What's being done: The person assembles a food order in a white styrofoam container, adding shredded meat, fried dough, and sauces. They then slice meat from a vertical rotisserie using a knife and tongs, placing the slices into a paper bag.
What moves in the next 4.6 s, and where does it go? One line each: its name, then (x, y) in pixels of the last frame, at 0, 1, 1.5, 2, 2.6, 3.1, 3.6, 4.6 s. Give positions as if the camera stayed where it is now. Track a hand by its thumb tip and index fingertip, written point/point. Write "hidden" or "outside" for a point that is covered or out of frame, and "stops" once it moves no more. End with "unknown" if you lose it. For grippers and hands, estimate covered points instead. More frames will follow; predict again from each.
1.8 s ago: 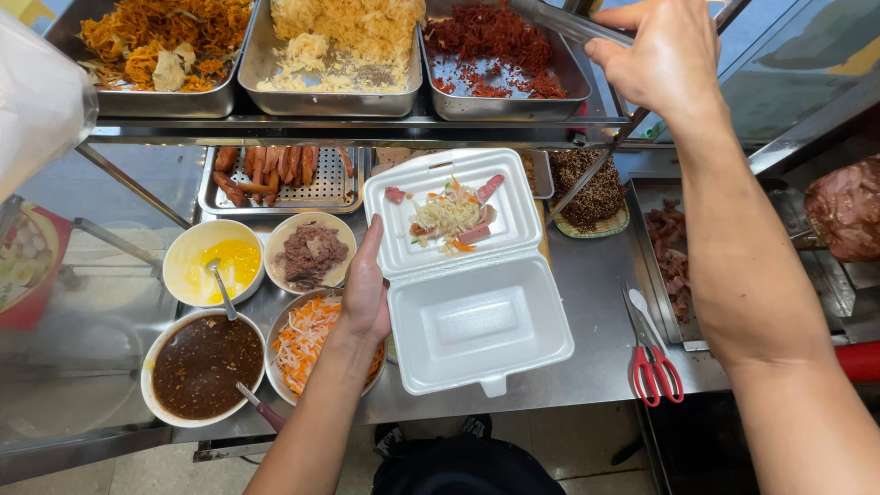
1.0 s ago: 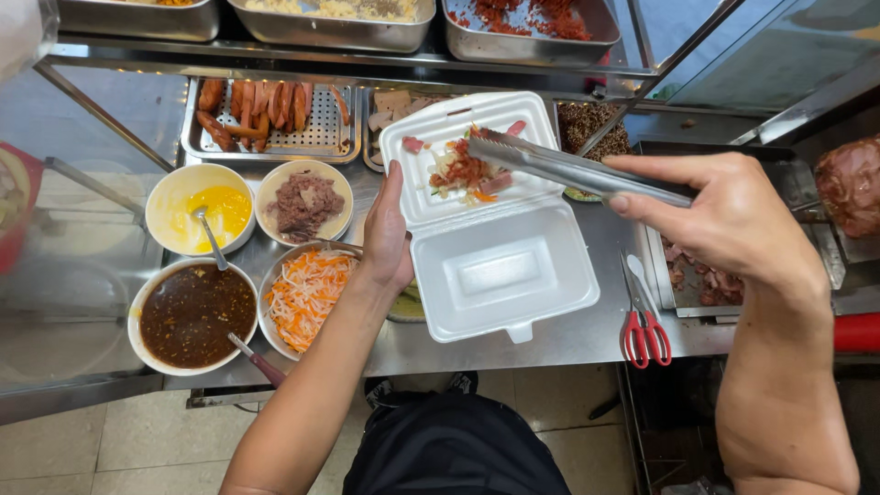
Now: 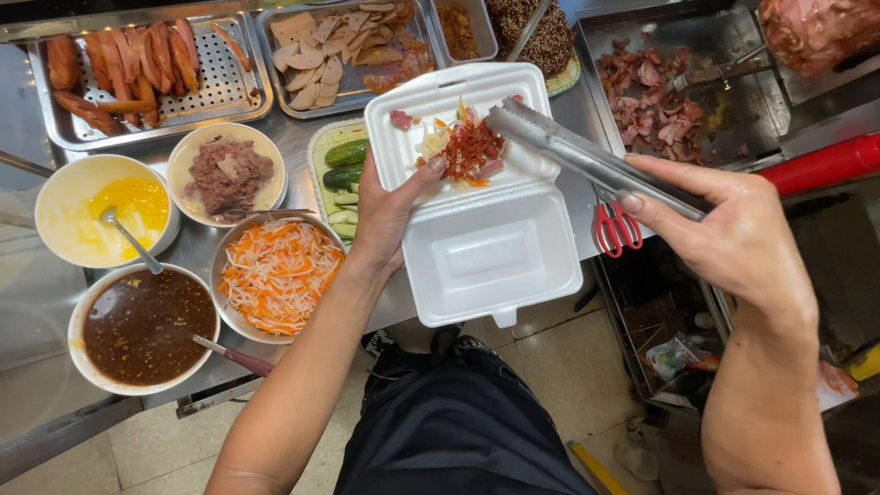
white styrofoam clamshell container: (474, 197) (452, 198) (489, 204) (541, 225) (448, 191) (415, 172) (416, 165) (582, 206)
metal tongs: (598, 165) outside (576, 175) (596, 182) (547, 87) (474, 40) (481, 39) (654, 185)
pinch of red shredded meat: (472, 147) (441, 152) (469, 166) (511, 192) (419, 157) (390, 139) (398, 136) (559, 179)
left hand: (439, 165)/(414, 128) (413, 172)/(391, 137) (420, 167)/(421, 149) (445, 190)/(457, 175) (354, 180)/(374, 157) (327, 163)/(353, 146) (337, 154)/(360, 137) (501, 175)/(521, 168)
right hand: (629, 202)/(631, 156) outside (603, 218)/(610, 183) (619, 204)/(615, 169) (553, 116)/(559, 89) (478, 65)/(487, 55) (489, 67)/(495, 46) (660, 220)/(667, 191)

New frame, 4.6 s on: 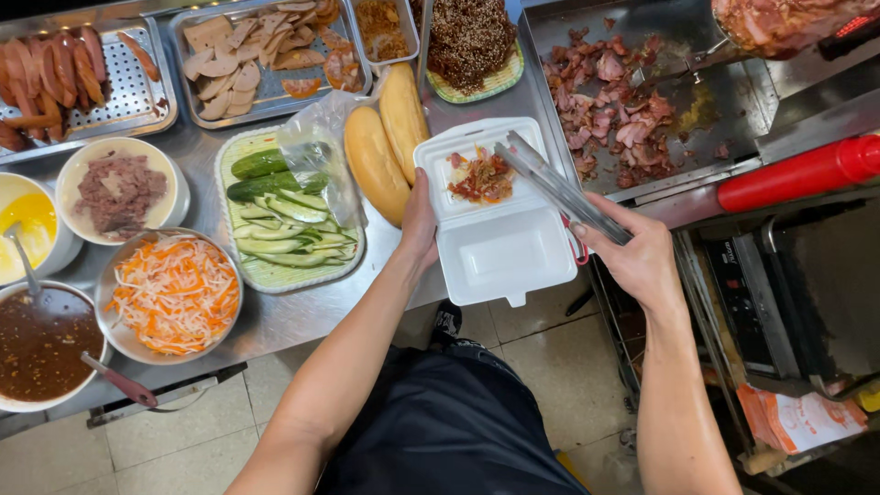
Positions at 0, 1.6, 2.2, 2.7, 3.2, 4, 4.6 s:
white styrofoam clamshell container: (495, 210) hidden hidden (480, 224) stops
metal tongs: (561, 190) hidden hidden (589, 171) stops
clear plastic jar of fried shallots: hidden hidden hidden outside (364, 331) (361, 321) (359, 330)
pink jar lid: hidden hidden hidden (150, 27) (415, 274) (342, 233) (342, 233)
pinch of red shredded meat: (483, 177) hidden hidden hidden (469, 196) stops
left hand: (420, 172)/(450, 164) outside outside outside/(0, 189) (315, 301)/(365, 277) (281, 320)/(322, 292) (290, 326)/(321, 285)

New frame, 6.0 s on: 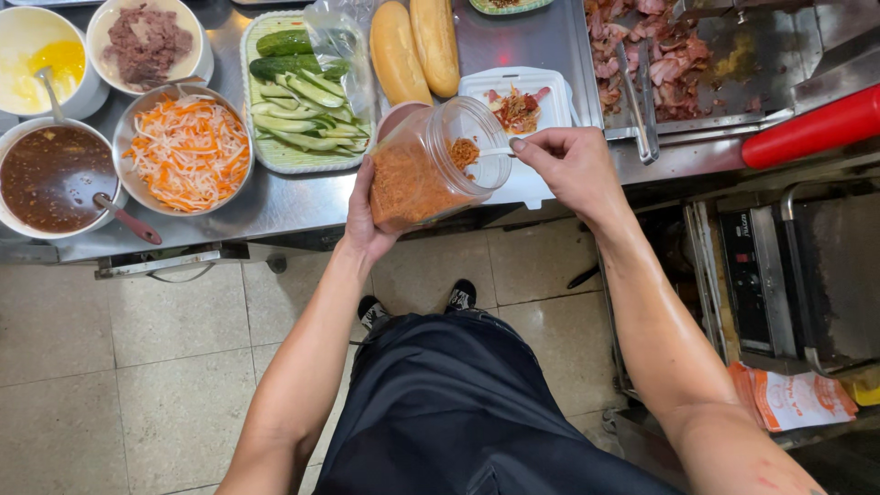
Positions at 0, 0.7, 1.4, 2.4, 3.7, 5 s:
clear plastic jar of fried shallots: (435, 168) (425, 148) (427, 157) (6, 98) hidden hidden
pink jar lid: (400, 118) (400, 118) hidden outside hidden hidden
small plastic spoon: (488, 151) (549, 106) hidden hidden hidden hidden
left hand: (364, 158)/(404, 150) (359, 151)/(395, 145) (347, 156)/(422, 145) outside/(54, 105) outside (508, 112)/(489, 105)
right hand: (517, 147)/(517, 150) (556, 114)/(560, 111) (547, 75)/(529, 47) outside unknown

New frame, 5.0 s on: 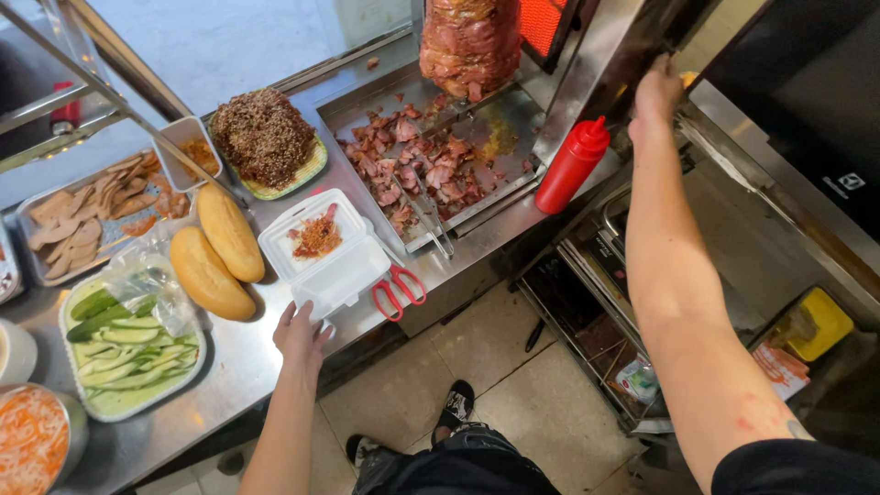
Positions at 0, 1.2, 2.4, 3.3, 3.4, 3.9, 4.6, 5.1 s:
metal tongs: (426, 213) (418, 223) (672, 370) (662, 263) (666, 245) (674, 389) (557, 299) (266, 320)
red-handled scissors: (390, 279) (390, 279) (390, 279) (390, 279) (390, 279) (390, 279) (390, 279) (371, 311)
sandwich press lid: (715, 241) (715, 241) (652, 266) (660, 248) (662, 244) (668, 233) (705, 272) (705, 272)
toasted ridged flat baguette: hidden hidden hidden (722, 211) (716, 204) (710, 295) (571, 229) (195, 295)
left hand: (308, 305)/(298, 300) (372, 292)/(385, 285) (626, 288)/(642, 259) (708, 160)/(701, 144) (701, 160)/(695, 148) (633, 223)/(634, 214) (586, 331)/(586, 320) (277, 370)/(282, 351)
right hand: (668, 53)/(657, 52) (418, 276)/(428, 251) (703, 401)/(686, 395) (681, 269)/(674, 266) (680, 254)/(679, 252) (714, 416)/(703, 400) (605, 351)/(604, 332) (377, 341)/(378, 322)

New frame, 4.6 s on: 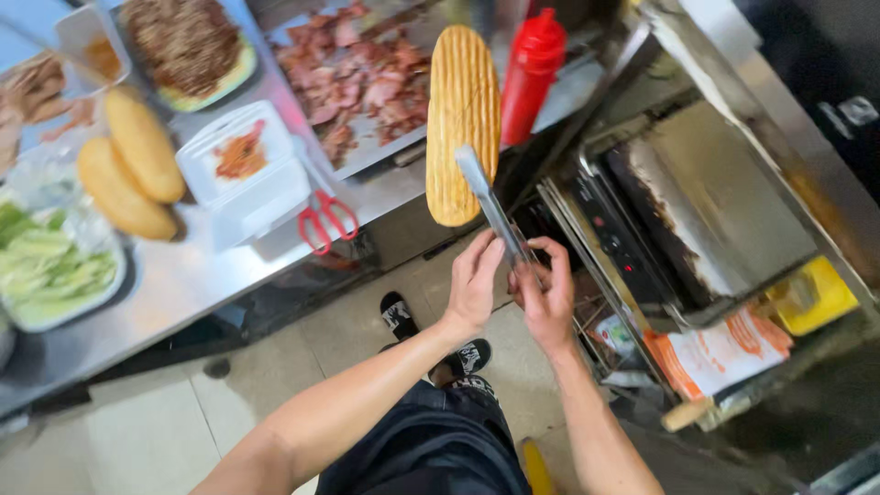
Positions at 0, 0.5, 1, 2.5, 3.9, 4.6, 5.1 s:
metal tongs: (495, 213) (131, 233) (184, 255) (58, 213) (154, 280) (170, 276) (168, 270)
red-handled scissors: (320, 206) (314, 215) (352, 233) (308, 226) (307, 244) (311, 245) (305, 256)
toasted ridged flat baguette: (463, 124) (6, 178) (124, 210) (37, 216) (121, 254) (133, 252) (126, 247)
left hand: (498, 246)/(503, 235) (155, 264)/(171, 248) (174, 280)/(193, 269) (48, 221)/(71, 252) (150, 282)/(179, 284) (164, 278)/(191, 284) (164, 273)/(194, 273)
right hand: (517, 268)/(522, 249) (292, 246)/(295, 227) (302, 271)/(318, 240) (237, 258)/(243, 251) (238, 260)/(259, 275) (247, 262)/(266, 278) (239, 271)/(259, 288)

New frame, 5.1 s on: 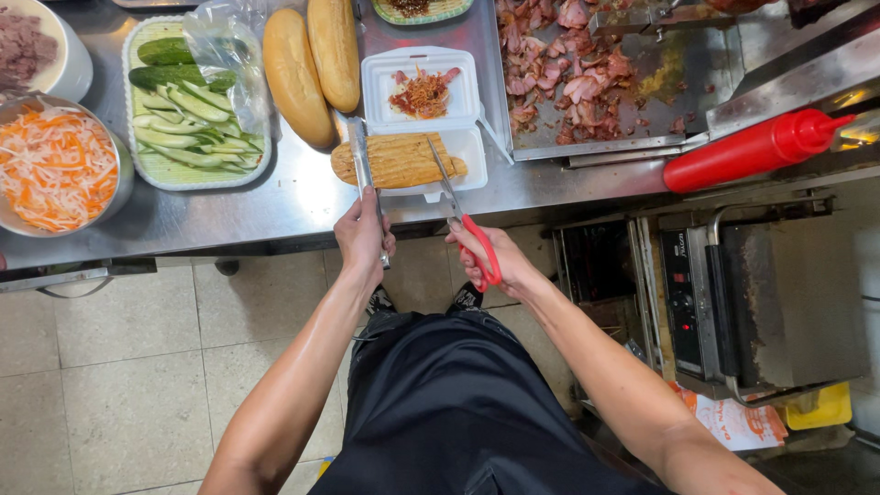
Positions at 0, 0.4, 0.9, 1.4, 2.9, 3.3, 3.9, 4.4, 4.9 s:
metal tongs: (367, 186) (354, 186) (372, 189) (367, 185) (387, 171) (380, 160) (373, 157) (414, 176) (394, 178)
red-handled scissors: (459, 217) (458, 216) (441, 211) (429, 215) (471, 206) (478, 213) (473, 231) (471, 213) (445, 221)
toasted ridged flat baguette: (395, 161) (378, 158) (391, 166) (378, 161) (418, 149) (416, 167) (403, 129) (442, 161) (420, 161)
left hand: (368, 188)/(385, 197) (360, 188)/(375, 192) (371, 191)/(387, 200) (366, 189)/(383, 195) (391, 179)/(396, 184) (370, 173)/(377, 183) (378, 162)/(387, 167) (416, 187)/(417, 194) (396, 185)/(404, 192)
right hand: (455, 222)/(447, 241) (459, 224)/(448, 244) (440, 219)/(431, 240) (427, 228)/(420, 247) (469, 212)/(462, 233) (478, 225)/(474, 237) (471, 240)/(462, 249) (470, 223)/(461, 239) (446, 230)/(435, 247)

